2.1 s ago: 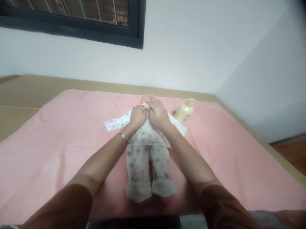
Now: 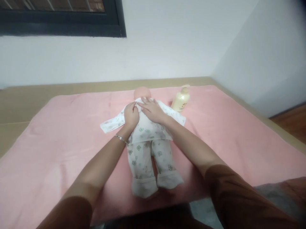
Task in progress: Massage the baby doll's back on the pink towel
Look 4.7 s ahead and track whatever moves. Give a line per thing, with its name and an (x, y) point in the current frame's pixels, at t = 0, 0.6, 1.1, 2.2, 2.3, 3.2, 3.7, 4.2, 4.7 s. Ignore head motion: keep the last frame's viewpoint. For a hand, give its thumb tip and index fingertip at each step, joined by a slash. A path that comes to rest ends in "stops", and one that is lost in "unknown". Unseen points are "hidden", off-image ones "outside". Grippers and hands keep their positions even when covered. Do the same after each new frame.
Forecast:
left hand: (135, 107)/(139, 103) (134, 107)/(139, 103) (135, 107)/(139, 103) (140, 106)/(140, 104) (141, 107)/(142, 107) (144, 110)/(144, 105) (140, 106)/(137, 101) (139, 107)/(141, 105) (146, 112)/(147, 109)
right hand: (142, 108)/(138, 103) (141, 112)/(135, 105) (139, 113)/(135, 106) (145, 105)/(146, 102) (145, 104)/(146, 103) (146, 103)/(147, 101) (144, 106)/(145, 101) (146, 110)/(146, 108) (148, 104)/(148, 105)

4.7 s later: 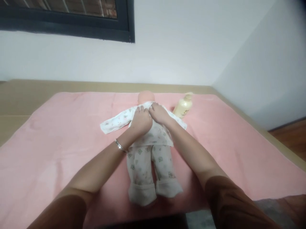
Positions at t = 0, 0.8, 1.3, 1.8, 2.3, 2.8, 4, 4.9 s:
left hand: (148, 116)/(150, 113) (139, 109)/(141, 106) (139, 109)/(142, 106) (145, 112)/(145, 110) (142, 109)/(143, 106) (146, 112)/(147, 108) (142, 109)/(142, 105) (142, 108)/(141, 104)
right hand: (151, 108)/(150, 109) (148, 111)/(146, 108) (147, 110)/(148, 103) (149, 108)/(152, 105) (149, 114)/(148, 109) (150, 108)/(151, 107) (148, 111)/(148, 107) (148, 114)/(148, 107)

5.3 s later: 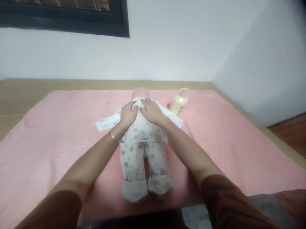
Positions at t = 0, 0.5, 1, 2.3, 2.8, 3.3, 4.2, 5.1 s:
left hand: (136, 106)/(136, 101) (136, 106)/(137, 102) (136, 106)/(139, 103) (136, 106)/(139, 107) (135, 105)/(137, 102) (140, 102)/(134, 92) (166, 83)/(180, 81) (42, 52)/(73, 33)
right hand: (141, 107)/(142, 100) (140, 107)/(139, 98) (139, 111)/(134, 103) (136, 117)/(130, 107) (181, 78)/(175, 68) (181, 87)/(175, 93) (169, 84)/(179, 81) (175, 89)/(176, 88)

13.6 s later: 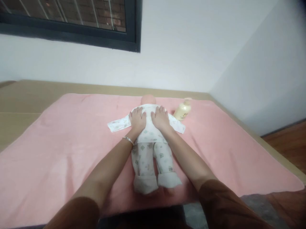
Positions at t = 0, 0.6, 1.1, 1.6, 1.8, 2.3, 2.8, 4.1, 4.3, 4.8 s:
left hand: (144, 113)/(143, 108) (143, 114)/(144, 109) (143, 114)/(143, 109) (142, 114)/(143, 109) (143, 114)/(143, 108) (146, 112)/(144, 108) (146, 107)/(141, 105) (147, 113)/(147, 113) (146, 112)/(145, 112) (148, 112)/(146, 110)
right hand: (152, 113)/(157, 107) (148, 112)/(144, 107) (148, 124)/(152, 112) (145, 115)/(143, 110) (145, 112)/(146, 105) (156, 106)/(155, 109) (155, 105)/(156, 110) (152, 109)/(152, 109) stops

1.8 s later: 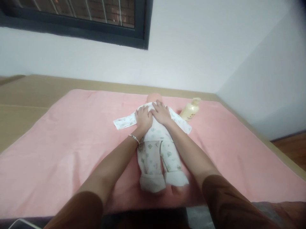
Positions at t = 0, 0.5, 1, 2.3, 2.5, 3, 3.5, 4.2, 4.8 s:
left hand: (149, 112)/(149, 106) (152, 110)/(150, 106) (152, 105)/(147, 103) (154, 111)/(153, 111) (152, 110)/(151, 110) (155, 110)/(152, 108) (152, 108)/(149, 109) (152, 109)/(151, 111) (155, 110)/(152, 113)
right hand: (151, 110)/(152, 103) (162, 104)/(161, 108) (161, 104)/(161, 109) (158, 108)/(158, 107) (157, 108)/(159, 107) (157, 107)/(159, 106) (157, 111)/(158, 111) (158, 112)/(158, 111) (158, 108)/(159, 109)

